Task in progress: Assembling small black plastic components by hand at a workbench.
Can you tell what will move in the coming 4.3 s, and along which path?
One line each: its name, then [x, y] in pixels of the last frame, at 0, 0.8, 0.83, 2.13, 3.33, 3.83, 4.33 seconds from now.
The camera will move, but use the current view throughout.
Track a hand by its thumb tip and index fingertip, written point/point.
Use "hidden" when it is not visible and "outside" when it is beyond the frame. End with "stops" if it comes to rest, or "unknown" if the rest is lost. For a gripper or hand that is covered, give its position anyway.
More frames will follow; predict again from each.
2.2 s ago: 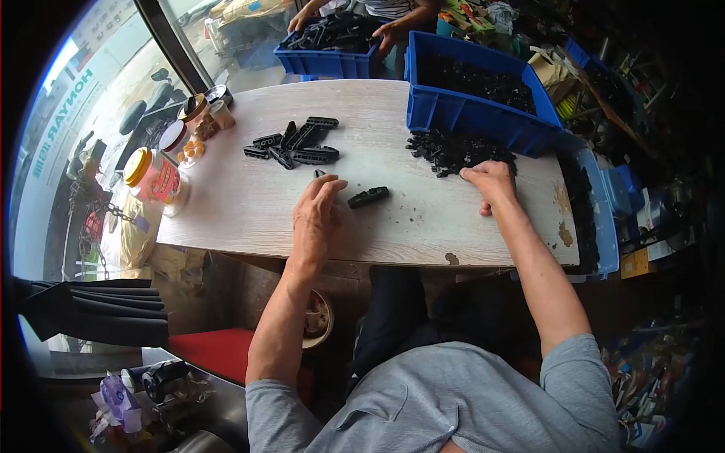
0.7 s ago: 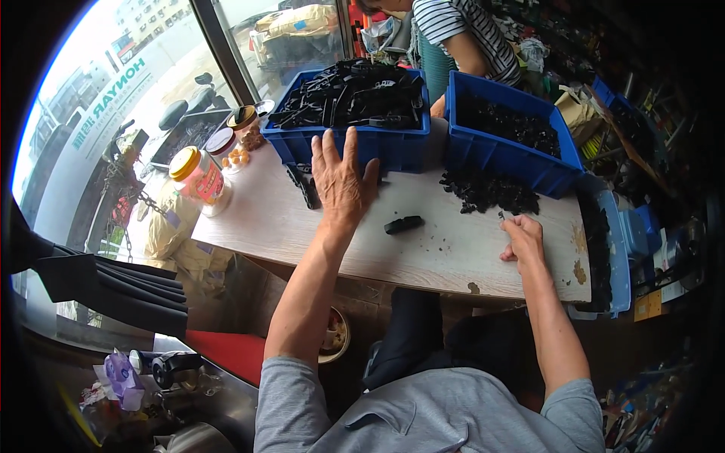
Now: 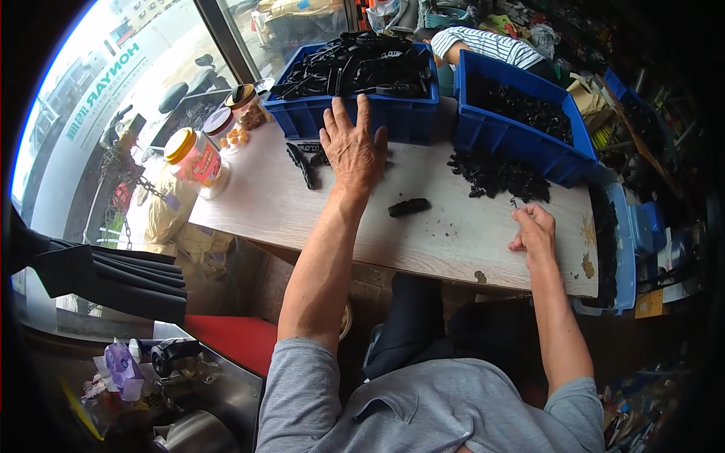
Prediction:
long black plastic housing: [409, 207] [409, 207] [409, 207] [409, 207] [459, 234] [463, 236] [471, 239]
small black plastic clip: [513, 203] [513, 202] [513, 202] [468, 230] hidden hidden hidden
left hand: [382, 130]/[362, 95] [371, 122]/[350, 86] [369, 122]/[349, 87] [462, 230]/[463, 232] [471, 236]/[469, 232] [459, 229]/[460, 232] [454, 232]/[450, 227]
right hand: [515, 211]/[517, 215] [516, 210]/[519, 214] [516, 210]/[518, 214] [473, 237]/[476, 232] [479, 234]/[480, 227] [475, 228]/[477, 238] [485, 228]/[485, 243]

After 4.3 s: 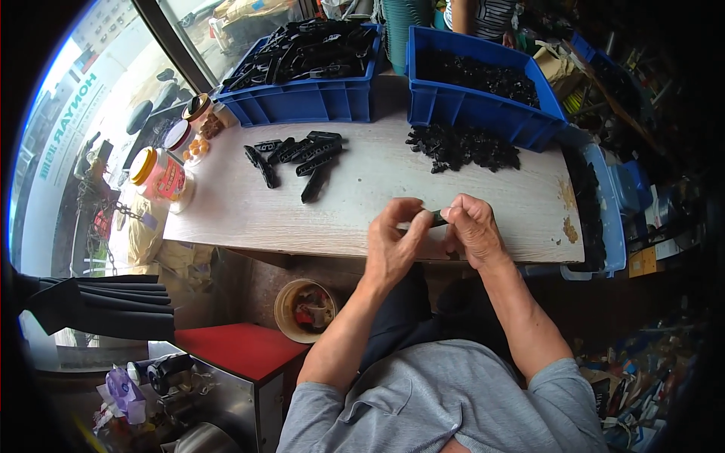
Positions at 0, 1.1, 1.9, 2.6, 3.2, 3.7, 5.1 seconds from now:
long black plastic housing: [315, 183] [315, 183] [315, 183] [315, 183] [315, 183] [373, 196] [421, 219]
small black plastic clip: hidden [440, 167] [431, 167] [431, 198] [422, 201] [423, 204] hidden
left hand: [417, 211]/[413, 206] [348, 198]/[339, 187] [375, 224]/[372, 216] [432, 206]/[427, 197] [414, 199]/[416, 202] [386, 204]/[377, 191] [412, 207]/[417, 212]
right hand: [450, 204]/[453, 218] [449, 172]/[450, 163] [438, 173]/[440, 170] [438, 193]/[436, 203] [429, 203]/[430, 201] [435, 201]/[437, 202] [427, 207]/[426, 206]

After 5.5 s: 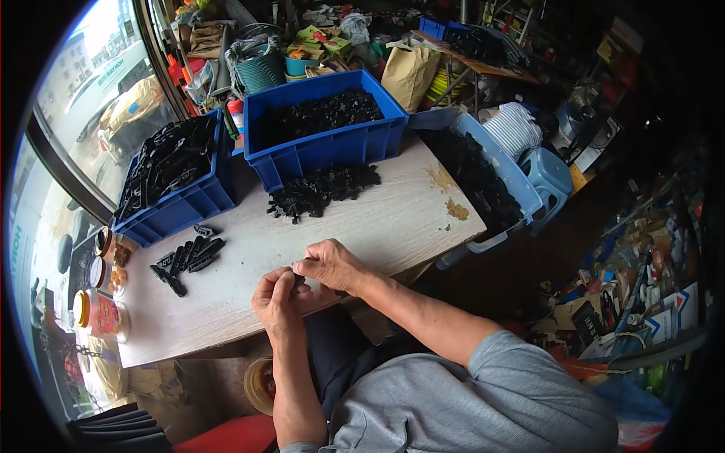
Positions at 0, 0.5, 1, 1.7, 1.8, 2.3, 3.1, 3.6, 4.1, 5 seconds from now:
long black plastic housing: [298, 279] [321, 264] [452, 152] hidden hidden hidden hidden hidden hidden hidden
long black plastic housing: [201, 264] [201, 264] [201, 264] [201, 264] [201, 264] [201, 264] [201, 264] [208, 261] [212, 258] [272, 270]
small black plastic clip: hidden hidden hidden [370, 176] [369, 178] [348, 226] [341, 240] [339, 244] [336, 244] [331, 244]
left hand: [283, 272]/[288, 272] [300, 271]/[303, 268] [312, 274]/[314, 271] [319, 276]/[320, 274] [318, 275]/[319, 274] [343, 237]/[338, 225] [327, 237]/[328, 238] [216, 273]/[207, 254] [222, 261]/[213, 251] [275, 275]/[267, 267]
right hand: [293, 265]/[310, 272] [329, 247]/[337, 257] [423, 170]/[422, 179] [373, 178]/[376, 180] [374, 178]/[377, 181] [355, 221]/[356, 226] [343, 232]/[344, 234] [344, 233]/[348, 240] unknown

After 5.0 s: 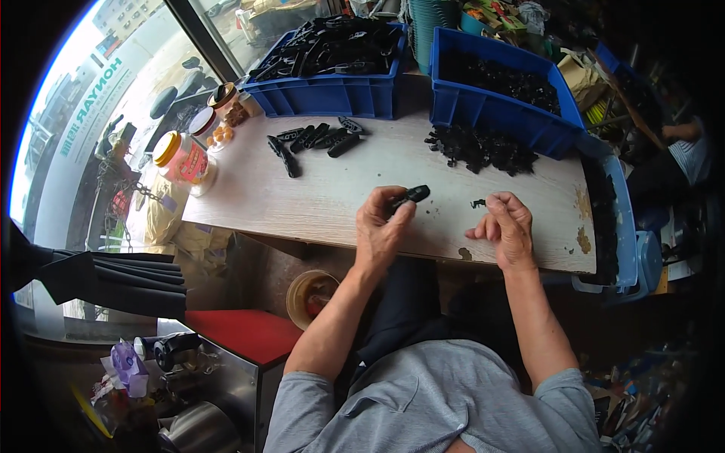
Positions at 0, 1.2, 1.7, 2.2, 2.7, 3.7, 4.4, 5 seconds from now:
long black plastic housing: [410, 197] [468, 218] [468, 217] [466, 217] [461, 217] [456, 224] [545, 193] hidden
left hand: [409, 203]/[404, 192] [464, 205]/[467, 214] [462, 208]/[464, 214] [461, 204]/[463, 213] [452, 195]/[460, 209] [449, 212]/[452, 213] [451, 165]/[442, 160] [446, 170]/[443, 165]
right hand: [491, 199]/[487, 203] [480, 207]/[479, 208] [476, 207]/[476, 209] [477, 207]/[476, 209] [477, 207]/[477, 208] [461, 212]/[470, 227] [559, 190]/[553, 202] [532, 188]/[529, 196]

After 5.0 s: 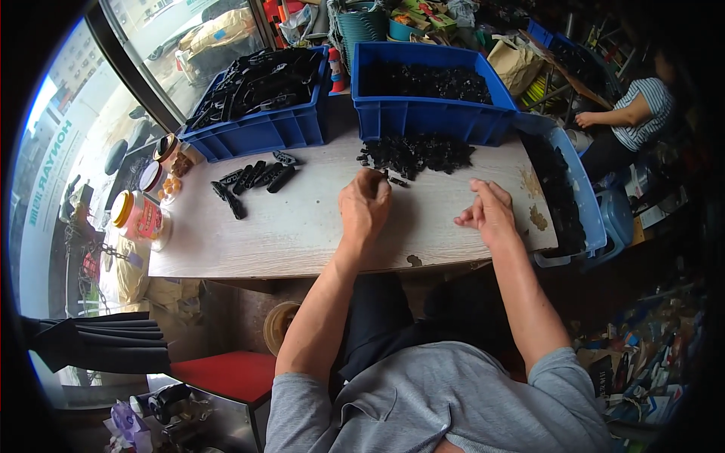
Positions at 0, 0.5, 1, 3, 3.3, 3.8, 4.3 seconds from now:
long black plastic housing: [281, 179] [281, 179] [281, 179] [391, 220] [401, 222] [400, 227] [495, 171]
small black plastic clip: [383, 173] [396, 201] [405, 218] hidden hidden hidden hidden
left hand: [384, 183]/[380, 178] [388, 206]/[393, 208] [370, 202]/[373, 206] [403, 222]/[403, 215] [393, 214]/[397, 217] [392, 220]/[396, 223] [393, 187]/[397, 176]
right hand: [474, 181]/[473, 189] [413, 199]/[411, 199] [414, 209]/[414, 213] [412, 209]/[413, 208] [409, 208]/[409, 209] [405, 215]/[415, 229] [509, 169]/[502, 184]

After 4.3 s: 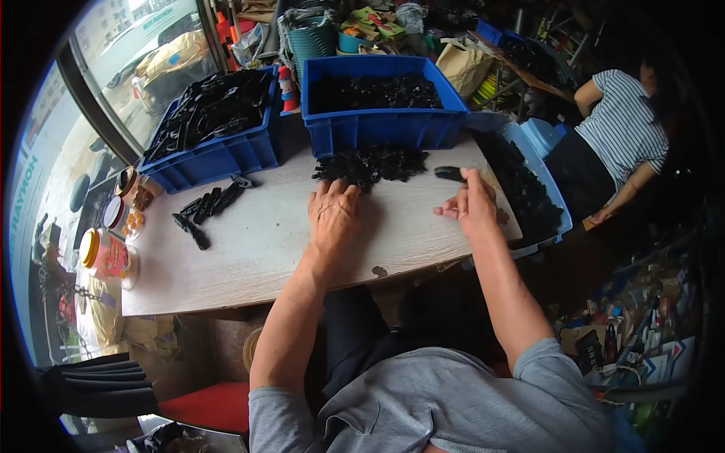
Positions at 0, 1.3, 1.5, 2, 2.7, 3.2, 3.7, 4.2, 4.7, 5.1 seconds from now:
long black plastic housing: [228, 197] [228, 197] [225, 191] [240, 201] [335, 228] [362, 233] [366, 233] [366, 240] [415, 201] hidden
left hand: [351, 201]/[354, 190] [291, 207]/[278, 189] [238, 202]/[227, 187] [241, 207]/[234, 196] [342, 234]/[336, 225] [379, 234]/[376, 228] [360, 227]/[365, 231] [355, 235]/[358, 238] [333, 198]/[325, 191] [327, 195]/[325, 187]
right hand: [465, 169]/[460, 184] [387, 217]/[387, 220] [386, 216]/[387, 219] [389, 216]/[389, 217] [390, 210]/[385, 212] [383, 219]/[383, 218] [377, 219]/[382, 223] [368, 228]/[379, 239] [431, 189]/[433, 207] [481, 167]/[473, 177]

